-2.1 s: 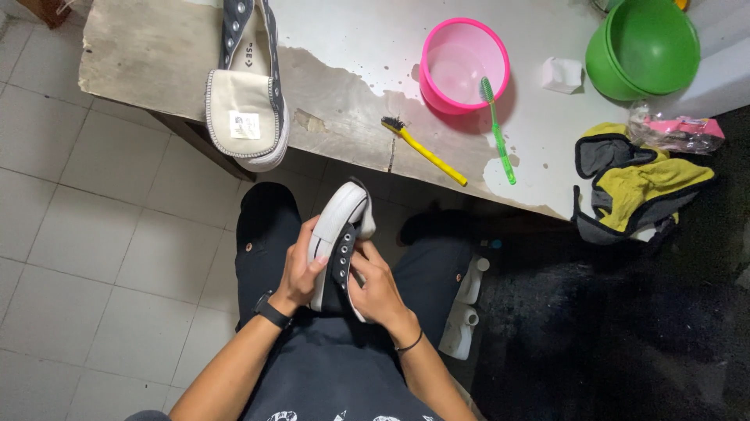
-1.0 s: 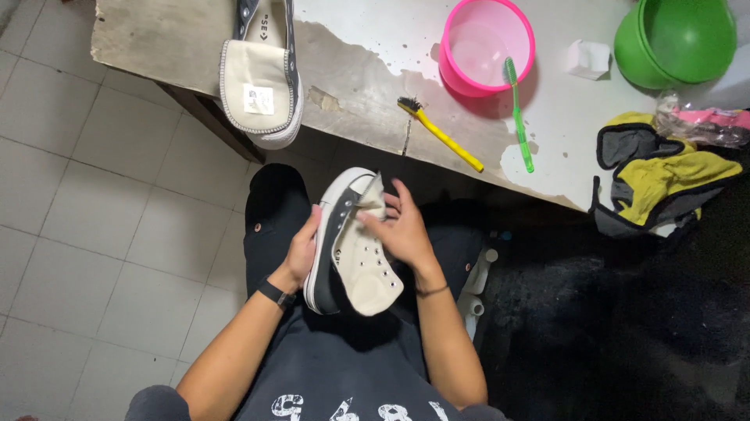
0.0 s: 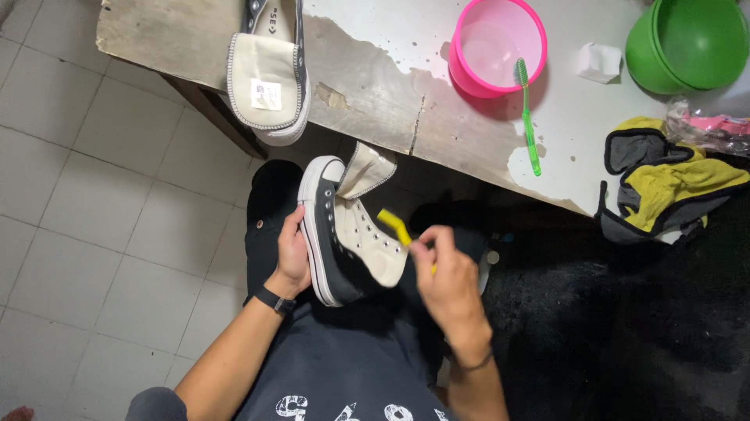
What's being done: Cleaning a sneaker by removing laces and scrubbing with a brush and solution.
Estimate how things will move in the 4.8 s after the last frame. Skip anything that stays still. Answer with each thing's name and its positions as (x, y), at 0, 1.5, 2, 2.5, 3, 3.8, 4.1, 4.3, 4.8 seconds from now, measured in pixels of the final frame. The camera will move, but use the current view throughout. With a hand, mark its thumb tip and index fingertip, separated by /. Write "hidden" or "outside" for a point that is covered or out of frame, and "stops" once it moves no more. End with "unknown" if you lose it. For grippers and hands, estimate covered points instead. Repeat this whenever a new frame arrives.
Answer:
black high-top sneaker: (342, 234) (362, 230) (359, 211) (369, 228) (371, 207) (346, 188) (350, 194) (349, 204) (356, 208)
yellow-handled brush: (409, 242) hidden hidden hidden (389, 226) (376, 254) (379, 260) (426, 227) (418, 297)
left hand: (301, 198)/(332, 207) (319, 229)/(363, 238) (329, 204)/(353, 204) (325, 210)/(350, 229) (319, 186)/(338, 212) (288, 182)/(315, 203) (297, 176)/(325, 198) (288, 172)/(333, 158) (303, 169)/(350, 160)
right hand: (418, 245)/(421, 244) (378, 246)/(383, 230) (365, 249)/(365, 232) (369, 245)/(367, 240) (391, 241)/(391, 243) (384, 259)/(392, 273) (386, 266)/(389, 275) (435, 246)/(415, 251) (426, 302)/(426, 296)

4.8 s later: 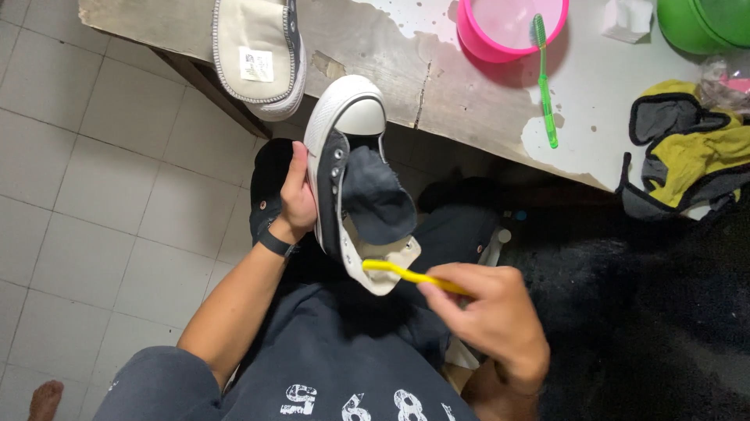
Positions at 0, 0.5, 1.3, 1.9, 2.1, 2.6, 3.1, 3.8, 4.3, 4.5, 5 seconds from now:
black high-top sneaker: (354, 185) (362, 190) (320, 212) (325, 200) (340, 204) (354, 217) (368, 202) (368, 211) (350, 198) (371, 215) (354, 186)
yellow-handled brush: (420, 277) (422, 275) (421, 232) (381, 240) (372, 232) hidden hidden hidden (364, 248) (367, 250) (375, 252)
left hand: (297, 143)/(347, 133) (306, 151)/(343, 153) (307, 162)/(314, 169) (285, 166)/(313, 177) (301, 179)/(336, 202) (299, 210)/(324, 214) (330, 200)/(347, 188) (318, 194)/(339, 210) (299, 186)/(327, 185) (328, 194)/(346, 216) (307, 170)/(321, 191)
right hand: (427, 282)/(427, 276) (425, 279)/(429, 281) (415, 235)/(416, 237) (389, 252)/(387, 250) (375, 238)/(370, 245) (375, 228)/(367, 234) (371, 234)/(370, 217) (369, 240)/(370, 217) (365, 253)/(364, 222) (377, 237)/(375, 213) (378, 258)/(384, 266)

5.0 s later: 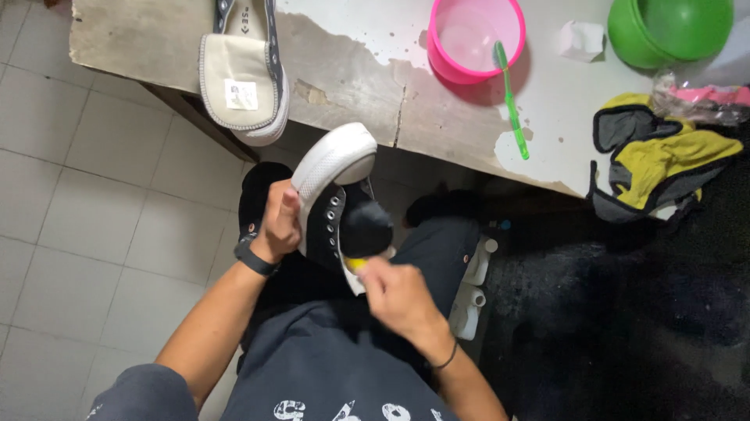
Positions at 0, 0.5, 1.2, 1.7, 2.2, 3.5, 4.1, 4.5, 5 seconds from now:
black high-top sneaker: (340, 205) (351, 209) (327, 231) (322, 236) (339, 248) (320, 240) (314, 246) (317, 246) (321, 238)
yellow-handled brush: (363, 268) (362, 254) (408, 225) (405, 247) hidden (424, 224) (416, 227) (421, 231) (357, 258)
left hand: (294, 192)/(309, 211) (318, 185)/(325, 216) (333, 197)/(331, 191) (323, 186)/(328, 198) (337, 194)/(337, 207) (309, 196)/(318, 225) (309, 201)/(315, 235) (301, 203)/(314, 233) (288, 211)/(321, 217)
right hand: (367, 273)/(373, 281) (359, 263)/(379, 288) (399, 238)/(403, 244) (400, 246)/(406, 254) (370, 266)/(373, 268) (425, 231)/(433, 239) (399, 232)/(418, 239) (417, 234)/(431, 242) (365, 274)/(362, 271)

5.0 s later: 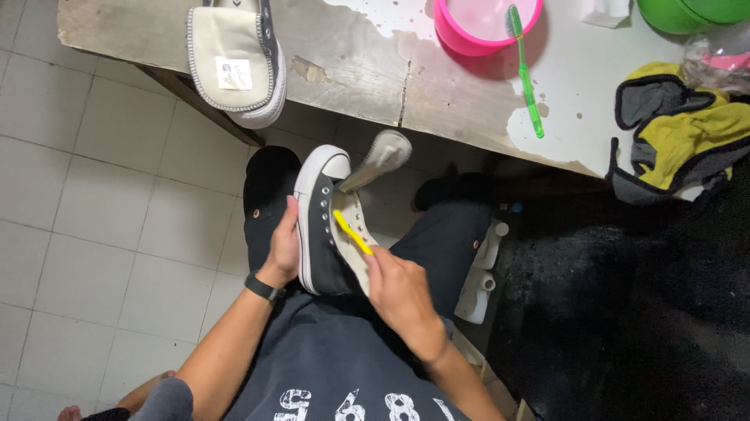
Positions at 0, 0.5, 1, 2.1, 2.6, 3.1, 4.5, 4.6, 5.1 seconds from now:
black high-top sneaker: (327, 225) (333, 221) (334, 222) (342, 207) (354, 219) (350, 212) (333, 220) (316, 216) (326, 217)
yellow-handled brush: (363, 244) (360, 247) hidden hidden (368, 245) (355, 261) (380, 231) (426, 212) (375, 263)
left hand: (292, 197)/(326, 202) (286, 216)/(314, 233) (291, 219)/(314, 220) (310, 218)/(304, 217) (333, 224)/(320, 222) (311, 230)/(343, 168) (322, 188)/(323, 203) (302, 178)/(312, 198) (313, 177)/(321, 203)
right hand: (372, 261)/(369, 258) (353, 244)/(356, 236) (340, 269)/(347, 257) (353, 267)/(360, 283) (369, 260)/(370, 280) (367, 265)/(366, 273) (383, 240)/(388, 244) (417, 223)/(415, 230) (374, 260)/(381, 264)

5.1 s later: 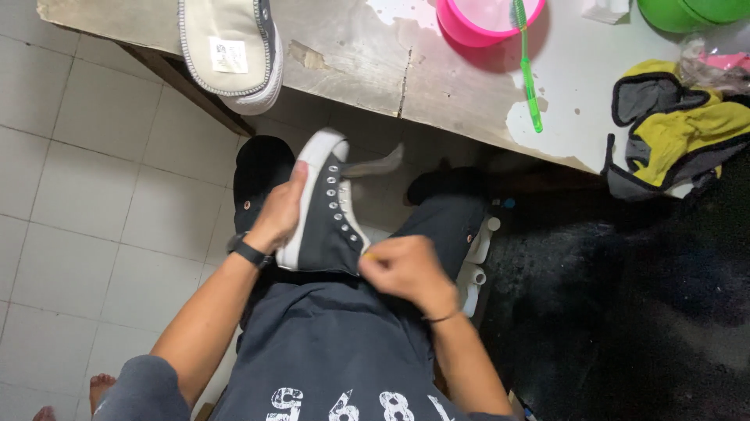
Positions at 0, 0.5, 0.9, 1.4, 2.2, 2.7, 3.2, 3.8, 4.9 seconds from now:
black high-top sneaker: (321, 209) (330, 218) (314, 206) (306, 212) (319, 218) (314, 216) (315, 216) (329, 226) (323, 201)
yellow-handled brush: (370, 256) (372, 229) (426, 242) (395, 234) (436, 208) (419, 229) (397, 256) (381, 254) (357, 239)
left hand: (309, 168)/(316, 195) (323, 173)/(325, 200) (268, 160)/(304, 192) (283, 167)/(303, 210) (300, 167)/(322, 204) (284, 163)/(314, 196) (284, 168)/(314, 196) (307, 176)/(326, 209) (273, 184)/(312, 172)
right hand: (369, 253)/(377, 257) (379, 230)/(385, 241) (423, 247)/(426, 255) (398, 239)/(406, 247) (426, 213)/(440, 231) (417, 233)/(428, 245) (399, 257)/(412, 262) (378, 249)/(392, 257) (374, 261)/(369, 245)

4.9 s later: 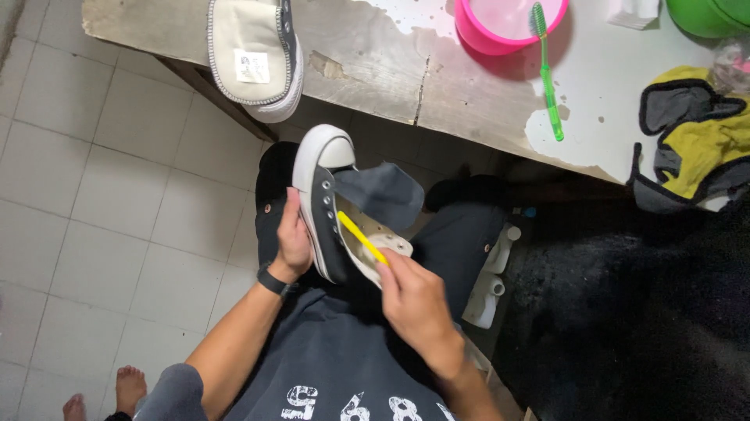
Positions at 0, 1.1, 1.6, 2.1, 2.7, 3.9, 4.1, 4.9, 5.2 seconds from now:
black high-top sneaker: (337, 207) (337, 213) (351, 226) (338, 210) (312, 200) (340, 262) (340, 261) (403, 257) (408, 256)
yellow-handled brush: (369, 246) hidden hidden (339, 256) (392, 244) (369, 257) (396, 238) (482, 228) (484, 224)
left hand: (290, 190)/(327, 179) (286, 209)/(318, 181) (308, 211)/(339, 194) (289, 205)/(306, 178) (257, 205)/(295, 170) (336, 231)/(331, 195) (326, 219)/(334, 216) (413, 263)/(418, 232) (409, 250)/(406, 244)
right hand: (385, 268)/(382, 252) (367, 251)/(364, 265) (358, 262)/(350, 264) (359, 280)/(347, 258) (404, 264)/(391, 251) (361, 259)/(368, 260) (384, 249)/(409, 259) (440, 244)/(444, 246) (443, 244)/(448, 246)

